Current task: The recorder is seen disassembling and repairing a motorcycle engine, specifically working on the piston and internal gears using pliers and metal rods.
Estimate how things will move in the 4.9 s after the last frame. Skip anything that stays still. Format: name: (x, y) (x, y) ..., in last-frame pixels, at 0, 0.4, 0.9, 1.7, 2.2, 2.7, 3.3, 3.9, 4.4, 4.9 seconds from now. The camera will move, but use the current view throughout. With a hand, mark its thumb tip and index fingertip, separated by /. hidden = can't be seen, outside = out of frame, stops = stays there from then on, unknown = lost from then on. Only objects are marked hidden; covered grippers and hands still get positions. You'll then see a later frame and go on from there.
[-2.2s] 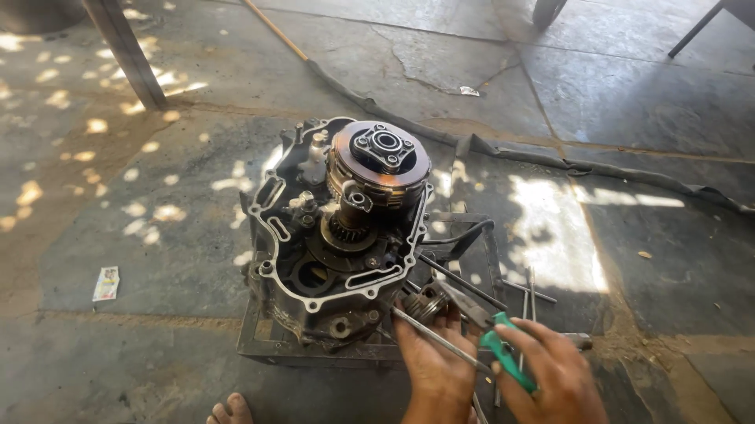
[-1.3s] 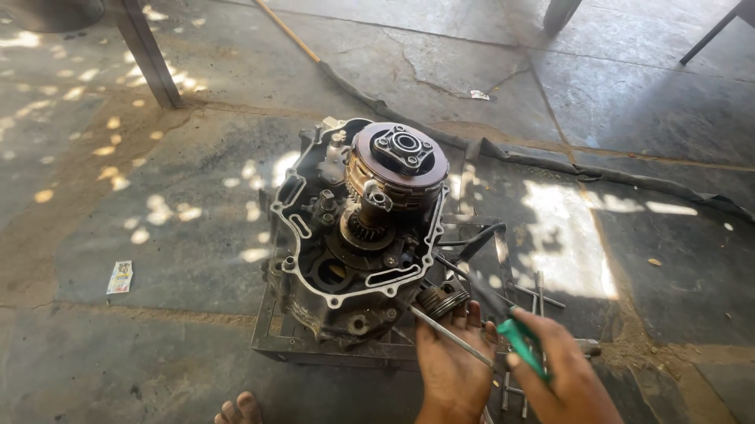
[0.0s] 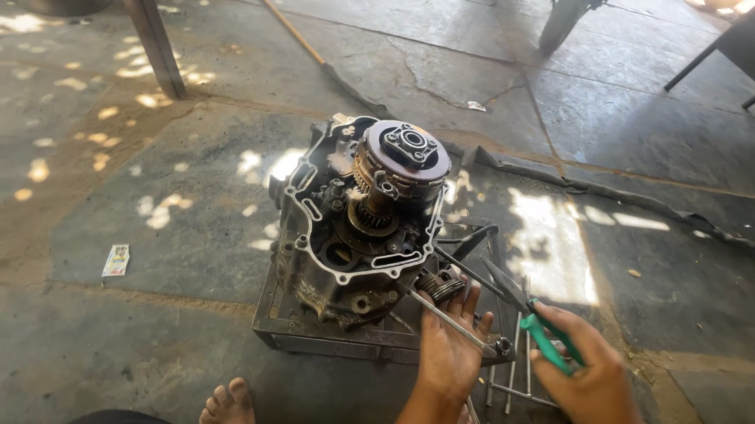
green-handled needle-nose pliers: (530, 318) (507, 330) (533, 297) (523, 274) (524, 267) (519, 266) (517, 290) (500, 295) (580, 249) (696, 259)
left hand: (420, 293)/(449, 280) (417, 292)/(451, 282) (416, 288)/(452, 279) (422, 293)/(451, 281) (428, 290)/(460, 281) (431, 291)/(459, 281) (428, 286)/(466, 279) (427, 285)/(471, 281) (413, 280)/(450, 271) (415, 277)/(450, 269)
right hand: (533, 356)/(537, 316) (527, 362)/(518, 357) (563, 335)/(549, 295) (582, 292)/(548, 262) (585, 291)/(560, 246) (573, 276)/(567, 264) (528, 319)/(550, 324) (494, 330)/(502, 330) (556, 312)/(554, 312) (673, 300)/(679, 316)

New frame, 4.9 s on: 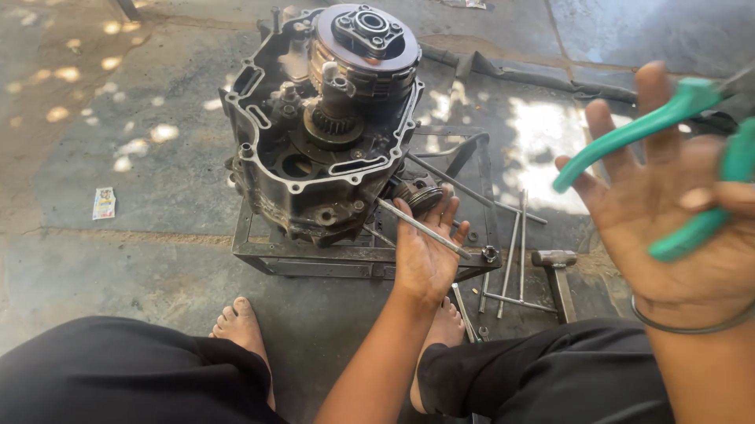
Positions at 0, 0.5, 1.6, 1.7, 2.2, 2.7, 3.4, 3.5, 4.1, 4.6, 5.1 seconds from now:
green-handled needle-nose pliers: (703, 124) (524, 152) (499, 156) (500, 153) (500, 175) (491, 200) (501, 205) (493, 193) (471, 206) (487, 204) (496, 191)
metal piston: (419, 196) (423, 194) (434, 199) (433, 198) (430, 203) (437, 203) (434, 192) (426, 192) (414, 199) stops
left hand: (394, 201)/(433, 189) (398, 202)/(435, 187) (407, 206)/(443, 188) (406, 207)/(442, 189) (403, 206)/(439, 188) (414, 203)/(451, 191) (401, 201)/(443, 185) (400, 200)/(438, 189) (387, 204)/(426, 191) stops
right hand: (669, 180)/(675, 199) (542, 189)/(539, 157) (535, 147)/(526, 144) (539, 143)/(529, 145) (532, 177)/(520, 164) (522, 217)/(522, 203) (509, 237)/(509, 210) (514, 221)/(508, 192) (475, 240)/(482, 232) (504, 224)/(495, 204) (526, 210)/(506, 185)

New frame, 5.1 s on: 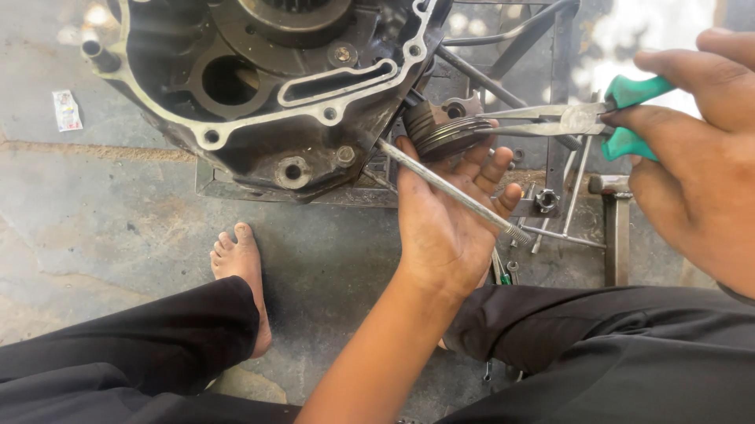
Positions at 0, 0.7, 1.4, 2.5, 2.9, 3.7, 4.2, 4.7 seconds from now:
green-handled needle-nose pliers: (608, 119) (619, 138) (646, 195) (582, 194) (681, 165) (613, 193) outside (640, 70)
metal piston: (448, 127) (451, 120) (465, 105) (473, 113) (473, 114) (473, 112) (454, 124) (480, 120)
left hand: (400, 140)/(469, 126) (401, 131)/(473, 118) (420, 103)/(479, 88) (404, 131)/(480, 100) (404, 142)/(482, 116) (402, 139)/(485, 104) (401, 145)/(478, 117) (446, 152)/(473, 143)
right hand: (663, 160)/(636, 109) (638, 175)/(637, 142) (640, 250)/(655, 213) (590, 282)/(610, 199) (617, 269)/(642, 208) (619, 265)/(651, 229) outside outside/(725, 11)

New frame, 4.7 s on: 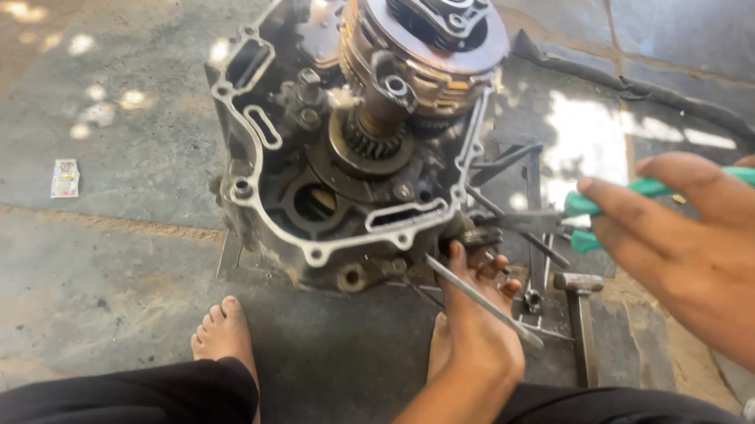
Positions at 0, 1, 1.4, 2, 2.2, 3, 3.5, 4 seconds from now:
green-handled needle-nose pliers: (576, 220) (531, 202) (561, 213) (580, 220) (585, 197) (569, 185) (615, 187) (621, 144)
metal piston: (475, 233) (499, 241) (483, 243) (470, 261) (489, 252) (495, 256) stops
left hand: (449, 251)/(466, 245) (475, 257)/(486, 251) (444, 254)/(476, 235) (439, 267)/(478, 252) (458, 259)/(500, 250) (494, 311)/(515, 300) (675, 253)/(640, 34) (675, 196)/(606, 67)
right hand: (657, 232)/(616, 199) (576, 197)/(558, 186) (590, 212)/(584, 193) (667, 55)/(696, 14) (675, 60)/(611, 50) (660, 21)/(576, 76) (683, 29)/(604, 76) (729, 7)/(638, 23)

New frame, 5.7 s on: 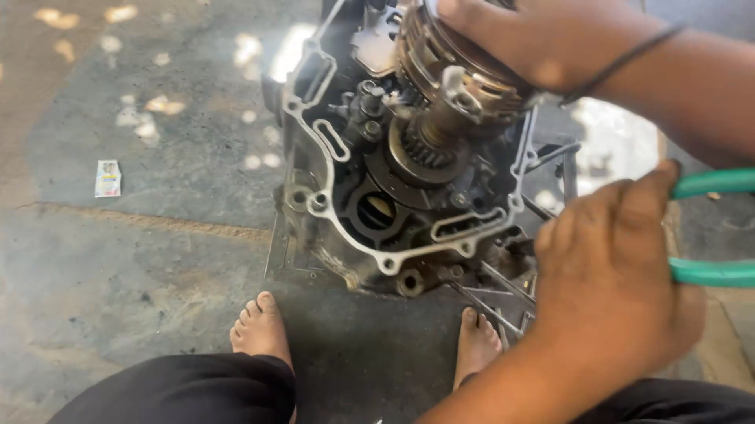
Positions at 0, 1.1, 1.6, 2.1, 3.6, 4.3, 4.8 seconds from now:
green-handled needle-nose pliers: (667, 230) hidden hidden (527, 247) (703, 418) outside outside
right hand: (472, 25)/(527, 51) (461, 17)/(478, 29) (469, 38)/(463, 58) (473, 36)/(483, 38) outside/(754, 209) (701, 406)/(622, 408) outside/(627, 423)

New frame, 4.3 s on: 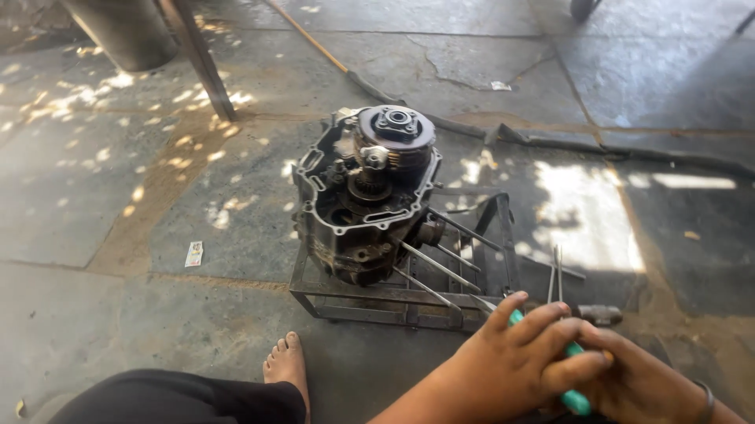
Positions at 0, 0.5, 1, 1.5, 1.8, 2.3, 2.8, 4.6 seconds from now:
green-handled needle-nose pliers: (525, 326) (517, 296) (566, 242) (511, 262) (529, 242) (545, 236) (555, 231) (587, 253)
round clutch assembly: (394, 137) (394, 137) (384, 135) (383, 151) (387, 155) (397, 147) (378, 153) (371, 161)
left hand: (576, 377)/(605, 357) (562, 388)/(568, 302) (415, 148)/(433, 97) (424, 132)/(415, 121) (426, 127)/(414, 121) (440, 112)/(392, 99) (426, 115)/(378, 99) (405, 129)/(390, 136)
right hand: (586, 313)/(543, 335) (558, 334)/(519, 326) (589, 291)/(574, 284) (552, 313)/(526, 308) (559, 288)/(539, 282) (571, 274)/(550, 272) (578, 278)/(559, 273) (605, 311)/(597, 299)

